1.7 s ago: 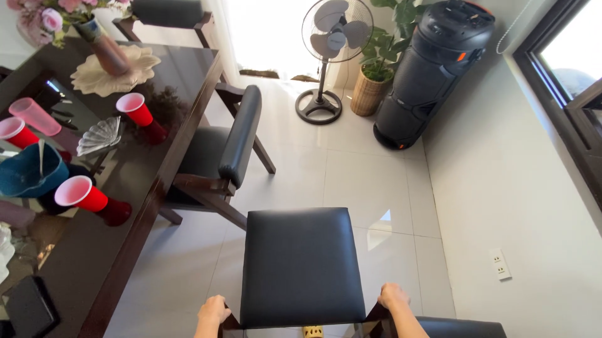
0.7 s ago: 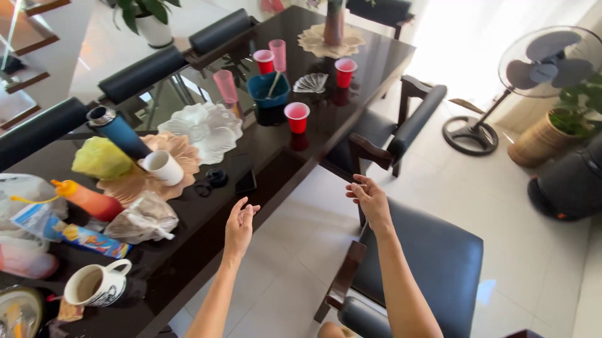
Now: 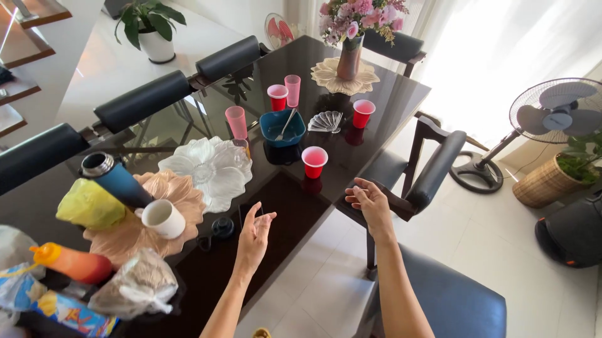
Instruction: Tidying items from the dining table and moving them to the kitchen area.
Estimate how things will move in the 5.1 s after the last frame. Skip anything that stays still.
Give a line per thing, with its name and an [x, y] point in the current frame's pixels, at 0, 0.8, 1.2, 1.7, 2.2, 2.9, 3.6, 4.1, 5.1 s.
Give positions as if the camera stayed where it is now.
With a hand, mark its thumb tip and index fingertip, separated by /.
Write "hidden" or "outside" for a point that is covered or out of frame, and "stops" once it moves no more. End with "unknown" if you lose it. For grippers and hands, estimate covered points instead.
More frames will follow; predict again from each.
clear fan-shaped glass dish: [325, 122] [325, 122] [325, 122] [330, 128] [315, 83] [200, 133] outside outside hidden
left hand: [267, 217]/[261, 202] [276, 123]/[275, 118] [314, 106]/[312, 113] [320, 113]/[310, 127] [296, 74]/[300, 90] [166, 145]/[180, 149] outside outside unknown
right hand: [356, 187]/[354, 179] [352, 125]/[352, 123] [340, 132]/[342, 135] [335, 133]/[339, 137] [329, 82]/[328, 85] [220, 119]/[220, 122] outside outside unknown

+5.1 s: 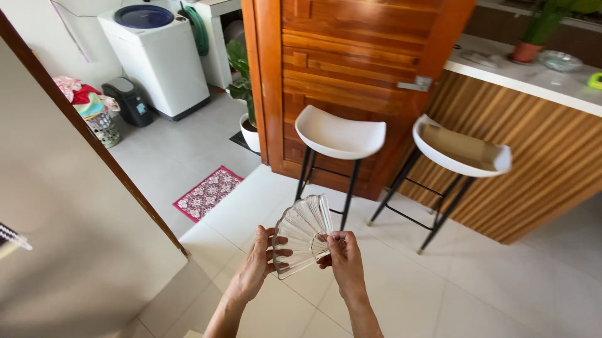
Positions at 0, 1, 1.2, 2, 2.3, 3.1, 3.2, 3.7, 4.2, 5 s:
clear fan-shaped glass dish: [303, 235] [206, 55] [191, 41] [178, 14] [188, 5] outside outside outside outside outside
left hand: [258, 229]/[278, 232] [185, 63]/[198, 75] [170, 49]/[184, 60] [163, 16]/[173, 27] [175, 7]/[184, 16] outside outside outside outside outside
right hand: [331, 238]/[331, 239] [226, 68]/[227, 71] [211, 57]/[212, 60] [193, 29]/[194, 29] [202, 19]/[203, 20] outside outside outside outside outside

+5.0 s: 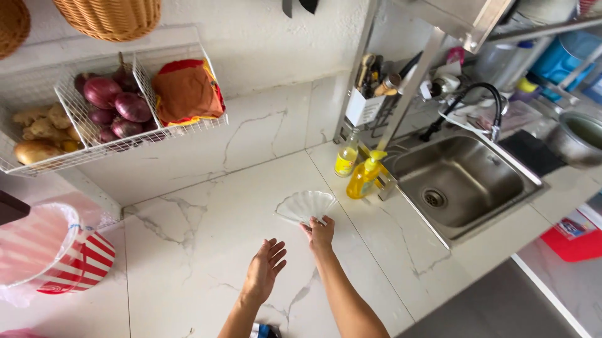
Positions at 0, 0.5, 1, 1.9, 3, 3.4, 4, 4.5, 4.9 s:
clear fan-shaped glass dish: [306, 207] [297, 203] [280, 221] stops
red and black cloth pot holder: [265, 330] [265, 330] [260, 336] [189, 77] [212, 86] stops
pink plastic bag of vegetables: outside outside outside outside outside outside [156, 256] [153, 238] [151, 232]
grey quilted oven mitt: outside outside outside outside outside outside [63, 266] [58, 268] [4, 266]
left hand: [264, 241]/[277, 240] [260, 224]/[263, 220] [242, 227]/[246, 219] [141, 253]/[149, 236] outside outside [95, 263]/[112, 260] [54, 272]/[75, 274] [7, 273]/[3, 267]
right hand: [311, 217]/[321, 214] [304, 216]/[314, 212] outside/[244, 328] [152, 105]/[166, 101] outside outside [131, 264]/[129, 256] [132, 250]/[128, 242] [116, 241]/[108, 216]

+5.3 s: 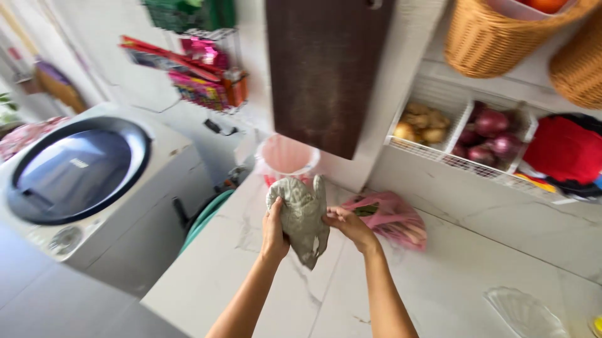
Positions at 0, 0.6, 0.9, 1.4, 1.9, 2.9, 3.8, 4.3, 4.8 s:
grey quilted oven mitt: [301, 216] [68, 268] [5, 268] outside outside hidden hidden hidden hidden
left hand: [278, 199]/[286, 196] [76, 262]/[97, 258] [20, 279]/[18, 270] outside outside outside unknown
right hand: [325, 216]/[324, 207] [119, 236]/[117, 226] [68, 246]/[64, 235] [25, 177]/[32, 159] outside outside unknown

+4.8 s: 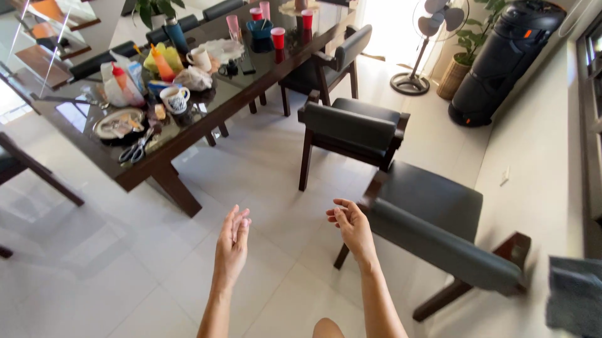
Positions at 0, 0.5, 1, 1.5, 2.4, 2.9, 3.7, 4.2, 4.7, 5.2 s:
red plastic cup: [278, 38] [278, 38] [278, 38] [278, 38] [284, 50] [277, 29] [197, 25] [157, 77] [145, 141] [130, 234]
left hand: [242, 222]/[236, 208] [238, 106]/[231, 103] [239, 52]/[234, 49] [230, 25]/[235, 28] [267, 30]/[272, 46] [260, 19]/[266, 30] [184, 13]/[188, 19] [159, 55]/[152, 69] [157, 111]/[144, 131] [155, 194]/[138, 225]
right hand: [337, 209]/[333, 201] [299, 96]/[296, 95] [276, 53]/[279, 50] [287, 19]/[282, 29] [294, 49]/[294, 46] [275, 31]/[277, 25] [201, 15]/[196, 12] [167, 60]/[153, 62] [154, 117]/[135, 128] [137, 204]/[111, 230]

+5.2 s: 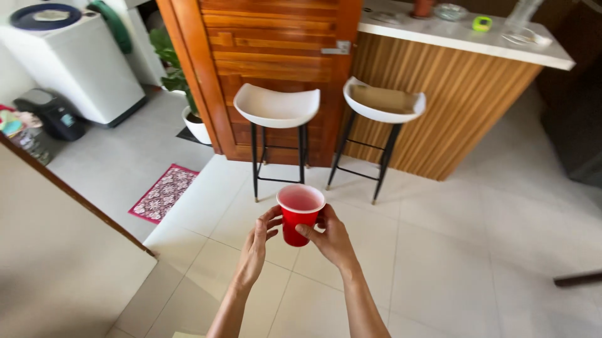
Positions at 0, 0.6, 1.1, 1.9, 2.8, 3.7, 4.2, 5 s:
red plastic cup: [300, 214] [187, 125] [121, 80] [86, 18] outside outside outside outside
left hand: [259, 218]/[279, 207] [154, 125]/[177, 127] [97, 90]/[118, 95] [63, 20]/[86, 32] outside outside outside outside
right hand: [296, 225]/[311, 205] [192, 137]/[206, 129] [131, 95]/[142, 93] [97, 36]/[105, 34] outside outside outside outside

